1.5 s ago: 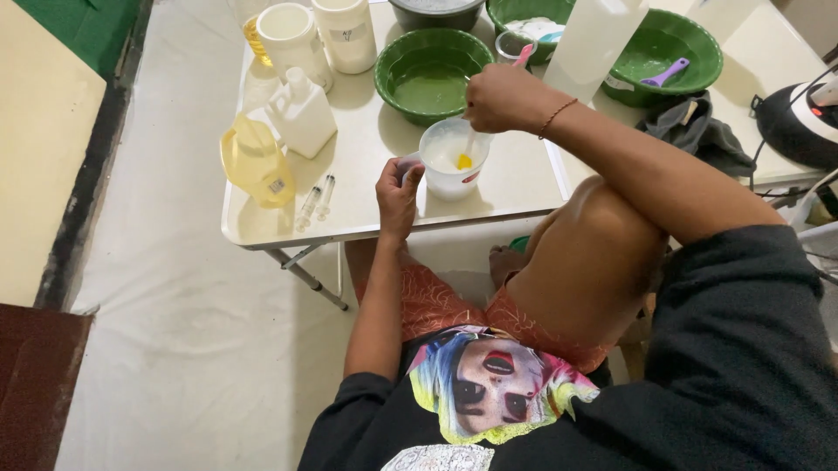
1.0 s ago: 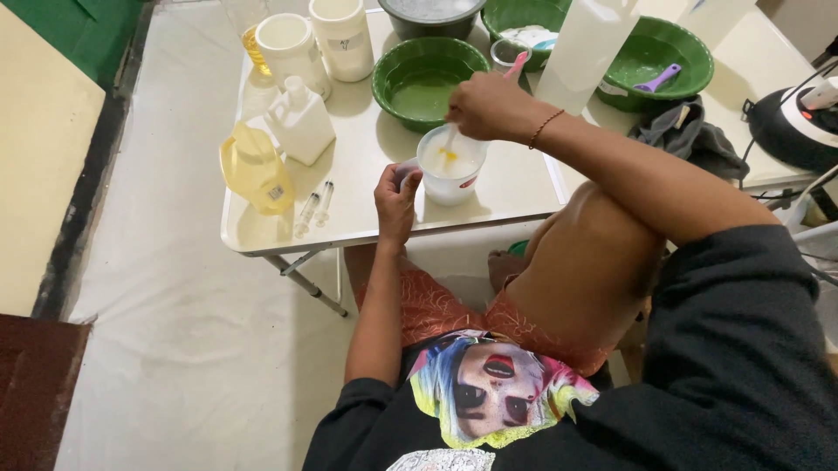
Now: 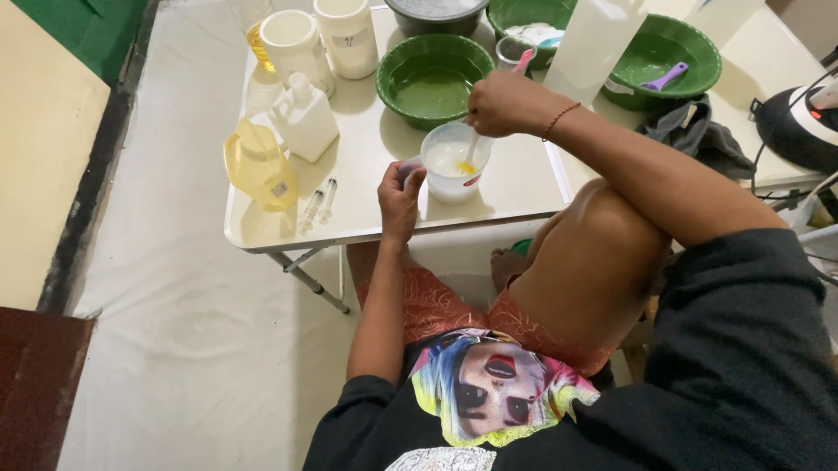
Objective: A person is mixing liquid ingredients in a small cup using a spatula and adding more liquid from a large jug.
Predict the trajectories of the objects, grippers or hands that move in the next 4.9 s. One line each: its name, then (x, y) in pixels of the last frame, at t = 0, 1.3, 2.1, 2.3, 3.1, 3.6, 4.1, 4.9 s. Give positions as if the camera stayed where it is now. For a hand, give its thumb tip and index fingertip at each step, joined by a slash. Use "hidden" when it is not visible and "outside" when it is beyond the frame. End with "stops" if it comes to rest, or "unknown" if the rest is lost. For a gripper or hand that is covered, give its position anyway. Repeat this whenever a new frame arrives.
white spatula with yellow head: (471, 147) (462, 150) (464, 137) (454, 149) (465, 150) (470, 139) (454, 146) (466, 151)
right hand: (471, 118)/(487, 128) (457, 129)/(466, 135) (465, 115)/(472, 122) (452, 132)/(461, 140) (462, 130)/(476, 138) (466, 119)/(481, 127) (455, 129)/(463, 136) (461, 131)/(473, 139)

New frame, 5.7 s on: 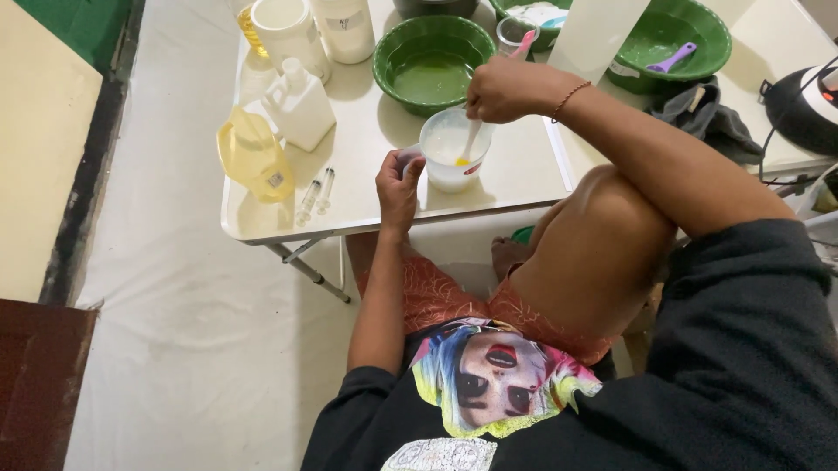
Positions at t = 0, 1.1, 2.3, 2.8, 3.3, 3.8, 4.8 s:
white spatula with yellow head: (471, 136) (471, 135) (485, 129) (471, 101) (452, 120) (465, 131) (456, 133)
right hand: (471, 113)/(481, 123) (474, 109)/(489, 123) (487, 107)/(503, 118) (489, 69)/(496, 75) (448, 117)/(454, 114) (458, 116)/(477, 117) (444, 118)/(464, 125)

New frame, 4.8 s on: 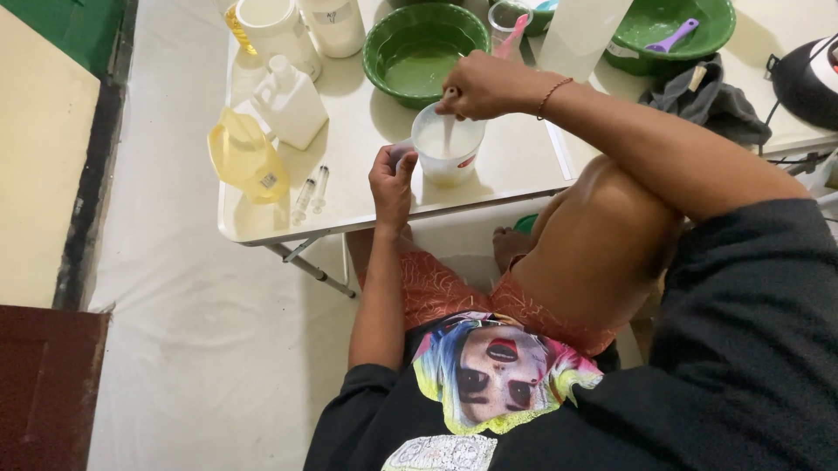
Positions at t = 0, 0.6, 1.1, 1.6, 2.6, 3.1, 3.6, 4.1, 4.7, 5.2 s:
right hand: (436, 110)/(457, 116) (441, 103)/(467, 102) (432, 103)/(454, 104) (438, 94)/(469, 98) (437, 97)/(472, 95) (435, 103)/(464, 103) (435, 93)/(465, 96) (441, 102)/(469, 102) (445, 98)/(475, 97) (436, 103)/(461, 104)

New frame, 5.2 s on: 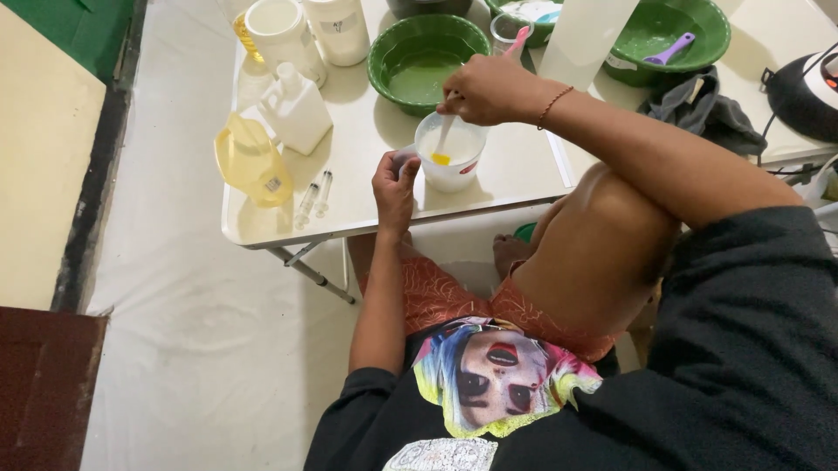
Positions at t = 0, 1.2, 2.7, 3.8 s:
white spatula with yellow head: (445, 131) (462, 127) (448, 122) (460, 127)
right hand: (441, 109)/(466, 110) (451, 107)/(475, 113) (447, 103)/(465, 106) (453, 107)/(483, 109)

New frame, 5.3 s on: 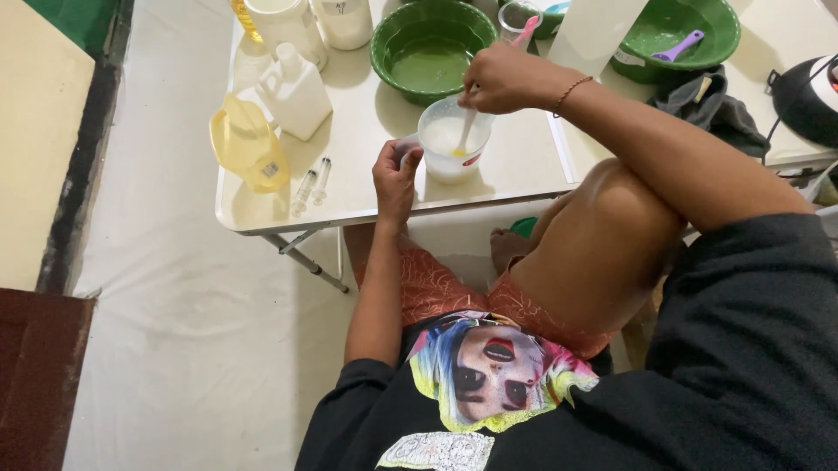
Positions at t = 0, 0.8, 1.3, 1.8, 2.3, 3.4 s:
white spatula with yellow head: (467, 124) (463, 122) (455, 119) (471, 109) (474, 104) (494, 53)
right hand: (458, 101)/(477, 109) (450, 102)/(469, 108) (446, 102)/(468, 109) (469, 81)/(489, 93) (488, 65)/(514, 89) (534, 4)/(539, 12)

